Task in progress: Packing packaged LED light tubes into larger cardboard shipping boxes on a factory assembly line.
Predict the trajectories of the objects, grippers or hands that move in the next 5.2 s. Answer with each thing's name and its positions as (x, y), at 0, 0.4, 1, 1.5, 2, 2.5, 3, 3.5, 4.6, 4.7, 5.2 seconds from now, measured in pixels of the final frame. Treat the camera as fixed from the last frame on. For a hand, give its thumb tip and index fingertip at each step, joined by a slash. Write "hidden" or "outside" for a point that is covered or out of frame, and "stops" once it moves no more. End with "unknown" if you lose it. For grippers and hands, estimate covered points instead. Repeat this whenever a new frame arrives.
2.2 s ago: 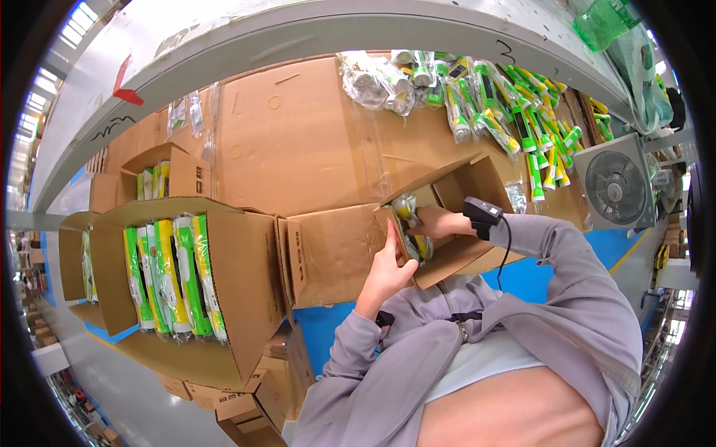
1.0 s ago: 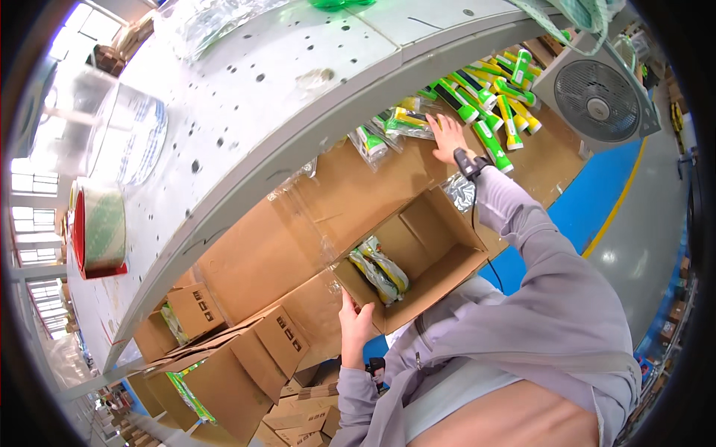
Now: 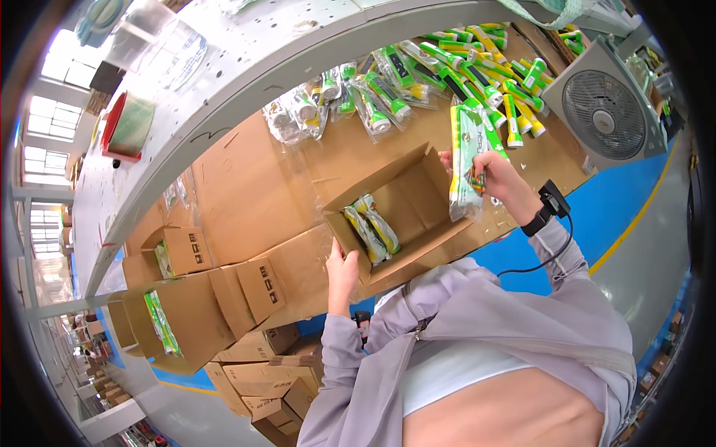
bagged yellow LED light: (467, 162) (402, 191) (396, 212) (395, 219) (385, 215) stops
bagged green LED light: hidden hidden hidden hidden hidden (377, 126) (372, 264) (379, 278) (427, 229) (430, 202) (408, 200)
left hand: (353, 251)/(346, 234) (353, 250)/(341, 229) (363, 251)/(342, 227) (364, 254)/(343, 229) (364, 259)/(343, 233) (351, 242)/(323, 226) (369, 244)/(360, 239) (380, 290)/(366, 261) (427, 289)/(423, 260) (390, 256)/(345, 231) (369, 260)/(343, 234)
right hand: (479, 171)/(449, 154) (419, 215)/(418, 197) (388, 211)/(402, 205) (399, 232)/(407, 219) (377, 115)/(385, 113) (377, 105)/(371, 105) (381, 293)/(377, 251) (398, 300)/(387, 256) (418, 226)/(414, 231) (420, 204)/(427, 208) (392, 193)/(409, 182)

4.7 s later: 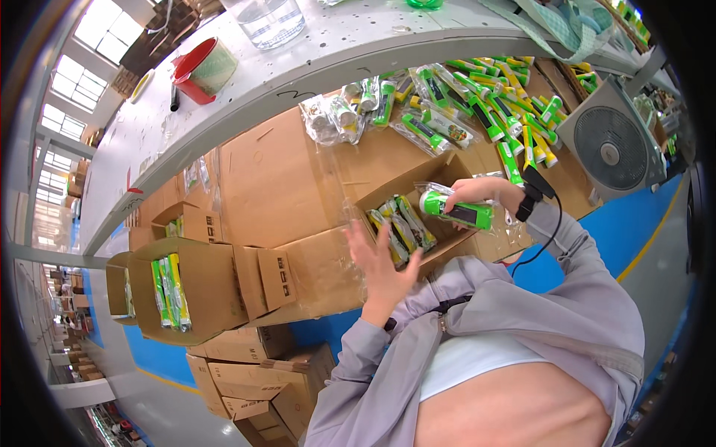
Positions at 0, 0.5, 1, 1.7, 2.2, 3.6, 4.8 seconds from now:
bagged green LED light: (456, 208) (431, 210) (432, 217) (424, 207) stops
bagged green LED light: hidden hidden hidden hidden (481, 123) (456, 220) (445, 198)
left hand: (416, 253)/(380, 222) (391, 260)/(369, 234) (396, 262)/(371, 235) (390, 266)/(375, 244) (390, 259)/(375, 238) (448, 259)/(454, 222) (390, 249)/(361, 222)
right hand: (447, 210)/(450, 216) (417, 203)/(432, 195) (430, 228)/(442, 222) (434, 150)/(437, 145) (484, 120)/(473, 117) (474, 219)/(460, 179) (441, 205)/(454, 195)

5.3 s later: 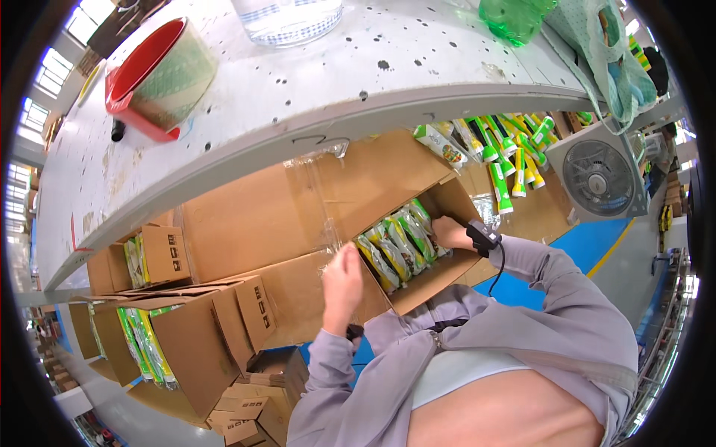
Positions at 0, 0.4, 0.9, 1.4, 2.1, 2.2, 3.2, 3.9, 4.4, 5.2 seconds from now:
bagged green LED light: hidden hidden (354, 161) (443, 257) (486, 297) (479, 300) (424, 197) (435, 206) (436, 214) (439, 214)
left hand: (353, 251)/(345, 244) (322, 157)/(323, 158) (333, 166)/(339, 168) (410, 307)/(407, 313) (463, 321)/(445, 289) (456, 328)/(446, 295) (377, 272)/(369, 261) (384, 275)/(377, 258) (381, 279)/(375, 262) (363, 277)/(358, 261)
right hand: (439, 236)/(439, 234) (431, 247)/(435, 236) (448, 245)/(440, 238) (436, 257)/(428, 244) (509, 273)/(514, 232) (518, 268)/(521, 228) (430, 204)/(433, 182) (444, 228)/(444, 218) (426, 202)/(425, 192) (438, 166)/(435, 140)

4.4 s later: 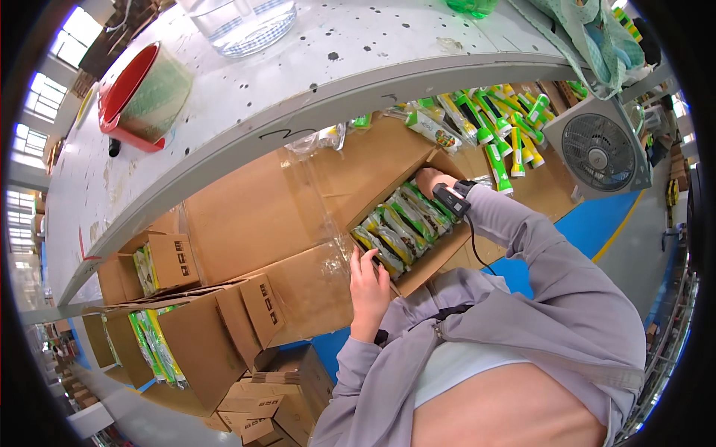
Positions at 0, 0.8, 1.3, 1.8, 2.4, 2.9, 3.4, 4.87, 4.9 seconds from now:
small open cardboard box: (411, 221) (404, 226) (405, 224) (405, 216) (400, 213) (391, 210) stops
bagged yellow LED light: hidden hidden (443, 153) (495, 177) (495, 205) (460, 237) (450, 232) (419, 282) (417, 284)
left hand: (382, 265)/(374, 249) (364, 265)/(358, 249) (361, 263)/(359, 248) (361, 259)/(360, 245) (360, 255)/(357, 241) (462, 286)/(439, 252) (468, 283)/(435, 258) (411, 274)/(399, 250) (410, 277)/(398, 253)
right hand: (425, 187)/(423, 178) (435, 151)/(429, 125) (450, 158)/(442, 144) (496, 157)/(484, 168) (500, 183)/(487, 190) (459, 240)/(454, 221) (449, 250)/(446, 234) (421, 304)/(426, 271) (420, 307)/(424, 274)

